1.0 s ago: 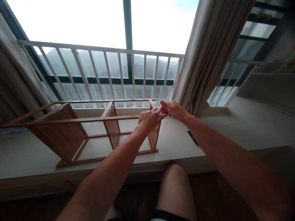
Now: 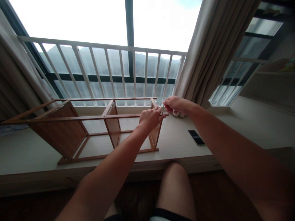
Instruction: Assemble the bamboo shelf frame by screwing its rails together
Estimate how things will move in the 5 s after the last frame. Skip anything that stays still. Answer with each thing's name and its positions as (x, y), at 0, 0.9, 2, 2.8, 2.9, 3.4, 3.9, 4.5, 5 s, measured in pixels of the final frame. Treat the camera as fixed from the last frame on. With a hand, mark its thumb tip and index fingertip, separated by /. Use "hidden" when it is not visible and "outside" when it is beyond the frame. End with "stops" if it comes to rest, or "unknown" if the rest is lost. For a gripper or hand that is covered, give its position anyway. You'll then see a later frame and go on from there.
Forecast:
right hand: (163, 104)/(166, 109) (168, 105)/(165, 108) (162, 114)/(166, 113) (161, 116)/(163, 115) (161, 115)/(164, 115) (162, 109)/(161, 108) (164, 104)/(164, 110) (166, 104)/(163, 104) (165, 104)/(169, 108)

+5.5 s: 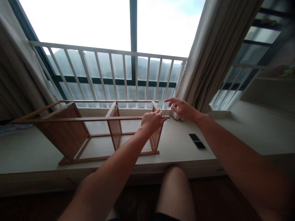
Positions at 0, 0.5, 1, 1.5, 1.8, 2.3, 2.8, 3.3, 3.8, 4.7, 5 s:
right hand: (171, 107)/(165, 103) (166, 110)/(164, 110) (165, 107)/(167, 110) (165, 105)/(169, 111) (166, 102)/(167, 105) (166, 109)/(166, 112) (164, 109)/(166, 113) (165, 104)/(167, 109) (167, 109)/(165, 113) (164, 107)/(165, 110) (165, 106)/(167, 110)

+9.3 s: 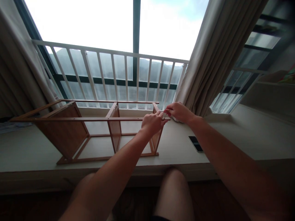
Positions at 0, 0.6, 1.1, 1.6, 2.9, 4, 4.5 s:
right hand: (165, 110)/(168, 116) (165, 110)/(168, 114) (166, 105)/(168, 110) (167, 111)/(170, 116) (164, 109)/(166, 112) (165, 112)/(168, 115) (166, 114)/(169, 116)

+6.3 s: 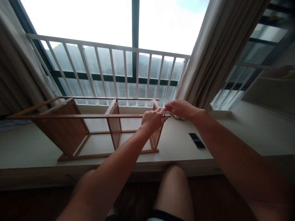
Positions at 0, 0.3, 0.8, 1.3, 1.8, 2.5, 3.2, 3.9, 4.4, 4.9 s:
small metal hex key: (165, 112) (164, 111) (164, 111) (165, 111) (170, 109) (173, 108) (172, 108) (169, 109) (168, 110) (170, 108)
right hand: (164, 109)/(167, 112) (165, 109)/(166, 112) (162, 105)/(166, 109) (163, 105)/(166, 109) (172, 106)/(167, 105) (174, 104)/(171, 103) (173, 105)/(169, 103) (170, 106)/(166, 105) (168, 107)/(166, 107) (171, 103)/(169, 106)

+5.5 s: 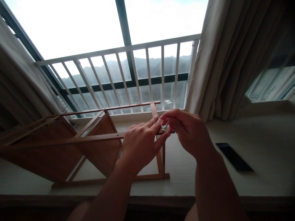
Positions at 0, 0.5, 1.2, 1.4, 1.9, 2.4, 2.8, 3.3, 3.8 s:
left hand: (168, 134)/(164, 122) (168, 134)/(164, 122) (167, 135)/(163, 125) (167, 135)/(162, 127) (167, 135)/(162, 128) (168, 134)/(164, 124) (168, 134)/(164, 119) (169, 135)/(163, 127) (168, 134)/(164, 123)
right hand: (169, 119)/(162, 121) (171, 120)/(160, 124) (165, 120)/(155, 123) (163, 122)/(154, 126) (160, 123)/(152, 125) (157, 115)/(165, 125) (164, 112)/(163, 117) (167, 121)/(163, 128) (162, 117)/(163, 125)

